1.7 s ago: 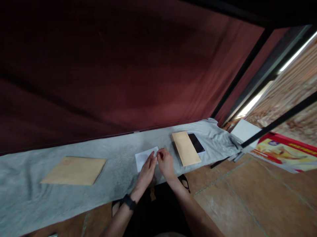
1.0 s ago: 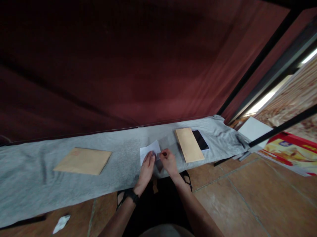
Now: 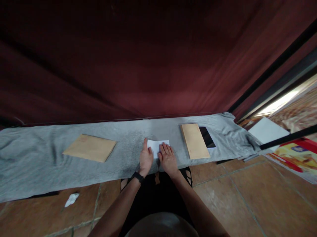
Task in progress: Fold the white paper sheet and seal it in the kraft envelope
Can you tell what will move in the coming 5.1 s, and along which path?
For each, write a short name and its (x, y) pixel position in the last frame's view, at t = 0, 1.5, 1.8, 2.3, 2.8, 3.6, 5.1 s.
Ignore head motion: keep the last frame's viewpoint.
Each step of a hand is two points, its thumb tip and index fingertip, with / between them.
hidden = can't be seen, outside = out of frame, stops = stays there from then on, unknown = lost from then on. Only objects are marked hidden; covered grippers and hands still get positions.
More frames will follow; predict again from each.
left hand: (150, 148)/(145, 140) (157, 154)/(152, 144) (156, 155)/(151, 144) (152, 156)/(148, 146) (159, 157)/(156, 147) (154, 158)/(151, 147) (154, 154)/(152, 152)
right hand: (159, 154)/(160, 145) (164, 152)/(165, 143) (167, 152)/(168, 143) (161, 154)/(161, 145) (161, 157)/(160, 147) (170, 145)/(169, 142) (170, 151)/(170, 142)

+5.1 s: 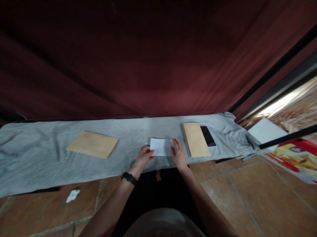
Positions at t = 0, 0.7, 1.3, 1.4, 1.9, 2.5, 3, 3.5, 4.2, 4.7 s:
folded white paper sheet: (161, 147) (163, 142) (163, 146) (163, 145) (163, 145) (164, 146) (164, 145) (163, 145) (164, 146) (163, 133)
left hand: (157, 151)/(154, 150) (153, 147)/(153, 146) (155, 148)/(154, 149) (155, 148)/(153, 149) (160, 147)/(158, 143) (160, 150)/(157, 141) (161, 149)/(157, 140) (164, 149)/(164, 141) (154, 152)/(153, 142) (152, 139)/(155, 136)
right hand: (172, 149)/(172, 140) (174, 140)/(169, 137) (161, 150)/(160, 141) (161, 151)/(161, 142) (166, 150)/(167, 141) (165, 149)/(166, 141) (167, 146)/(169, 138) (169, 146)/(171, 138) (171, 140)/(168, 138) (175, 135)/(170, 134)

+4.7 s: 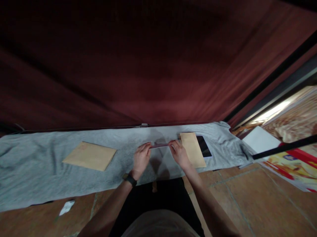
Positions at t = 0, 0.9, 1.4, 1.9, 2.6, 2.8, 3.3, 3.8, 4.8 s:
folded white paper sheet: (160, 145) (161, 158) (161, 160) (163, 155) stops
left hand: (149, 151)/(153, 148) (158, 164)/(157, 155) (157, 166)/(151, 155) (154, 164)/(150, 154) (161, 164)/(160, 155) (163, 162)/(162, 152) (158, 161)/(153, 151) (153, 164)/(151, 153) (162, 161)/(161, 152)
right hand: (171, 147)/(167, 147) (162, 161)/(163, 153) (172, 158)/(173, 152) (173, 152)/(173, 152) (164, 160)/(164, 151) (165, 160)/(165, 151) (167, 158)/(169, 150) (166, 161)/(169, 152) (167, 161)/(171, 152)

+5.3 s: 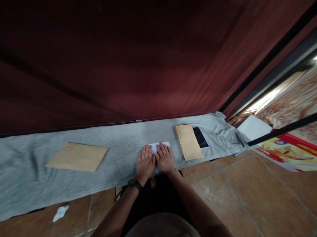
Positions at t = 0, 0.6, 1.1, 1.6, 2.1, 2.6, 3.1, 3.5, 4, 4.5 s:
folded white paper sheet: (158, 151) (158, 151) (158, 152) (158, 153) (158, 151) (157, 150) (159, 152) (151, 139) (155, 153) (155, 151)
left hand: (152, 157)/(150, 147) (152, 159)/(146, 149) (153, 159)/(146, 149) (153, 159)/(145, 149) (152, 159)/(145, 149) (157, 161)/(156, 150) (157, 162)/(155, 151) (148, 158)/(139, 148) (155, 161)/(153, 152) (146, 161)/(156, 152)
right hand: (156, 154)/(157, 146) (164, 152)/(166, 144) (164, 147)/(162, 142) (166, 150)/(162, 148) (163, 154)/(161, 145) (163, 152)/(162, 145) (163, 146)/(163, 140) (161, 141)/(159, 139) (162, 163)/(157, 158) (159, 162)/(155, 158)

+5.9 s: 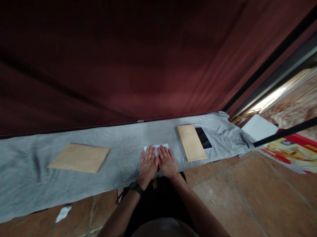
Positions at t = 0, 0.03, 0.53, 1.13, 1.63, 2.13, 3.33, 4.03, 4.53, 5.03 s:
left hand: (155, 159)/(154, 149) (156, 159)/(154, 149) (152, 160)/(146, 150) (152, 162)/(147, 151) (148, 156)/(149, 154) (149, 154)/(145, 144) (156, 159)/(152, 149) (152, 159)/(148, 149) (156, 159)/(154, 148) (155, 158)/(153, 148)
right hand: (158, 159)/(157, 149) (158, 159)/(158, 149) (168, 152)/(167, 145) (167, 152)/(166, 153) (172, 149)/(169, 150) (169, 151)/(170, 155) (164, 154)/(165, 145) (162, 154)/(165, 144) (164, 153)/(165, 145) (160, 155)/(161, 146)

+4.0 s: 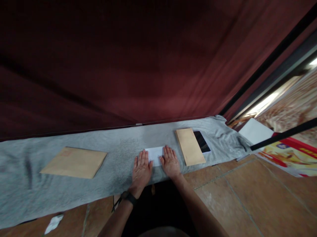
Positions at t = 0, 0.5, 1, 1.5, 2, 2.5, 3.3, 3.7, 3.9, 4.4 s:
right hand: (161, 158)/(164, 148) (163, 157)/(164, 148) (159, 158)/(160, 149) (161, 158)/(163, 148) (161, 151)/(160, 145) (159, 157)/(159, 148) (162, 152)/(159, 147) (162, 155)/(158, 149) (163, 157)/(159, 151) (161, 160)/(158, 152)

